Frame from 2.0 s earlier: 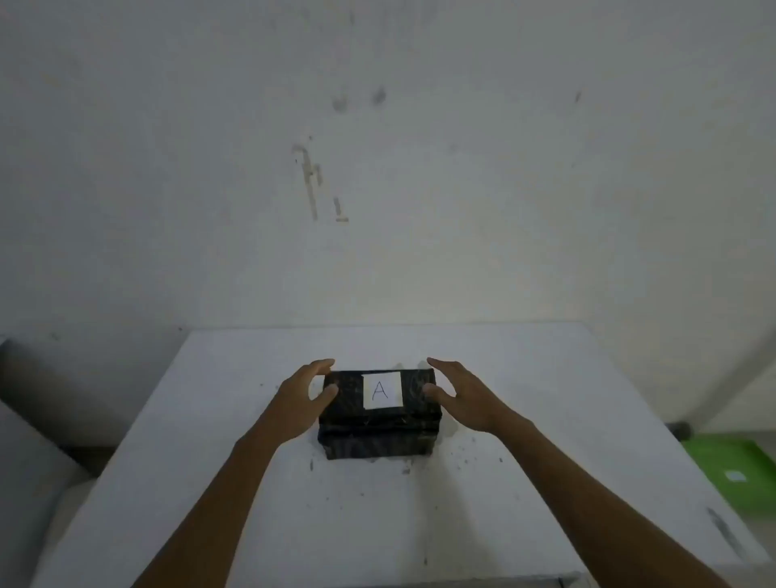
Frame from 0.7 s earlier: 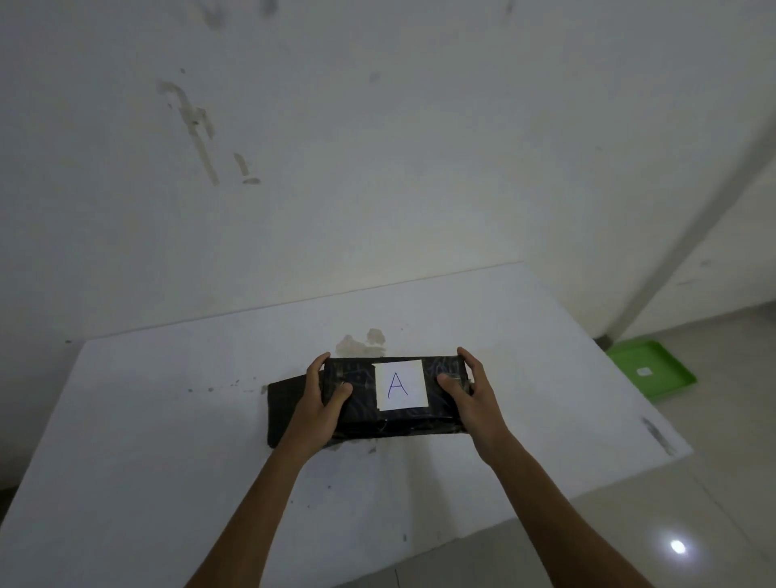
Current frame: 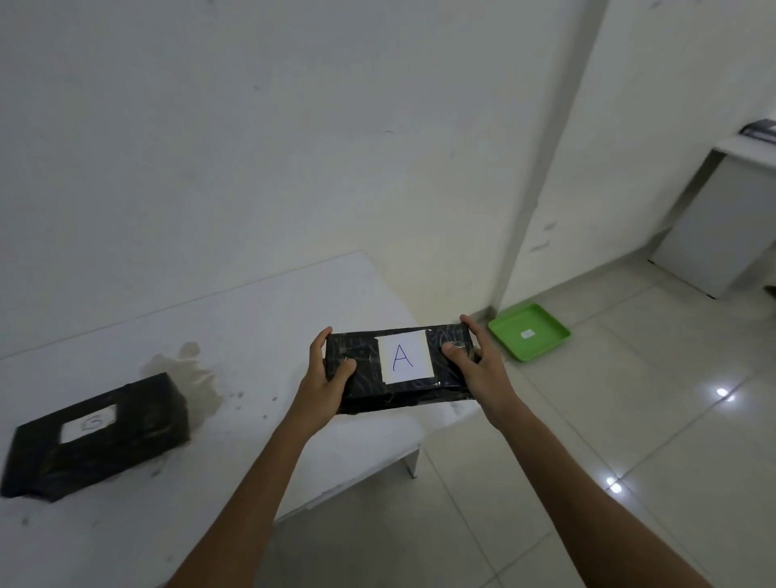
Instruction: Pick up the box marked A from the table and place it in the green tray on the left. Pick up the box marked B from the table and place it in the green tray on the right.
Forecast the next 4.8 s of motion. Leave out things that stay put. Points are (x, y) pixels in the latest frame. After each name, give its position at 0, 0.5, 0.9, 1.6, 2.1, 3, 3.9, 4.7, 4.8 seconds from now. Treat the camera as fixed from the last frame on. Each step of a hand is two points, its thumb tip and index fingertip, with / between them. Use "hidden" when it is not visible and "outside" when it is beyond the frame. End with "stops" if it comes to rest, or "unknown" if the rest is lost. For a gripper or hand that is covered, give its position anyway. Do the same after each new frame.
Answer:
black box marked A: (401, 365) (481, 294) (489, 249) (456, 271) (431, 355) (426, 380) stops
left hand: (352, 357)/(335, 327) (451, 285)/(434, 265) (470, 236)/(449, 224) (449, 255)/(424, 251) (422, 347)/(404, 345) (422, 367)/(413, 365) (414, 231)/(394, 224) (239, 427)/(207, 421) (205, 443)/(172, 436)
right hand: (444, 346)/(457, 318) (519, 273)/(527, 255) (520, 225)/(524, 212) (482, 242)/(479, 234) (449, 333)/(449, 324) (446, 348)/(444, 342) (442, 218)/(424, 209) (311, 350)/(292, 331) (280, 364)/(264, 344)

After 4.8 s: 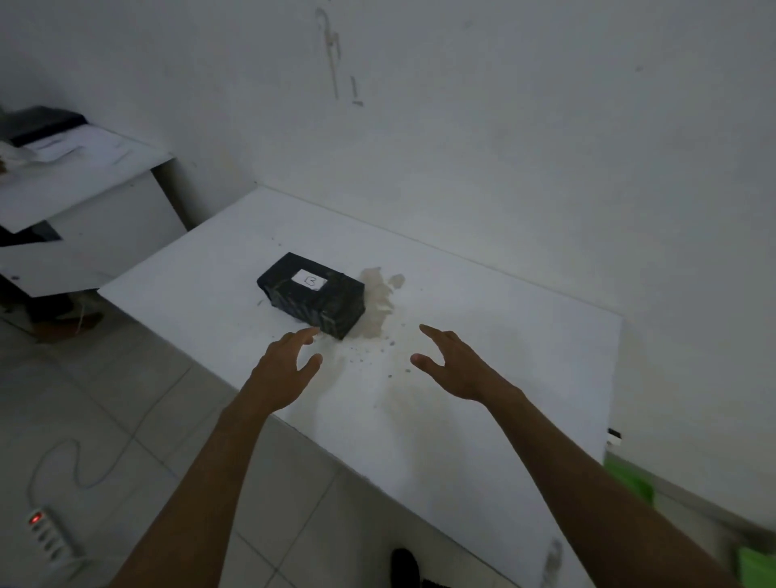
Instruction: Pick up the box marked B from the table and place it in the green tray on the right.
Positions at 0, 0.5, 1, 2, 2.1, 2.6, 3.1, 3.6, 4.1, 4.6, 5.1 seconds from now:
black box marked B: (312, 292) (312, 292) (317, 292) (348, 351) (366, 377) outside outside outside outside outside outside
left hand: (320, 356)/(314, 331) (271, 290)/(269, 268) (291, 269)/(290, 248) (326, 308)/(346, 284) (344, 328)/(365, 302) (510, 514)/(533, 462) outside outside outside outside outside
right hand: (414, 354)/(424, 325) (333, 305)/(363, 285) (331, 283)/(370, 279) (368, 359)/(409, 356) (388, 390)/(434, 390) outside outside outside outside outside outside

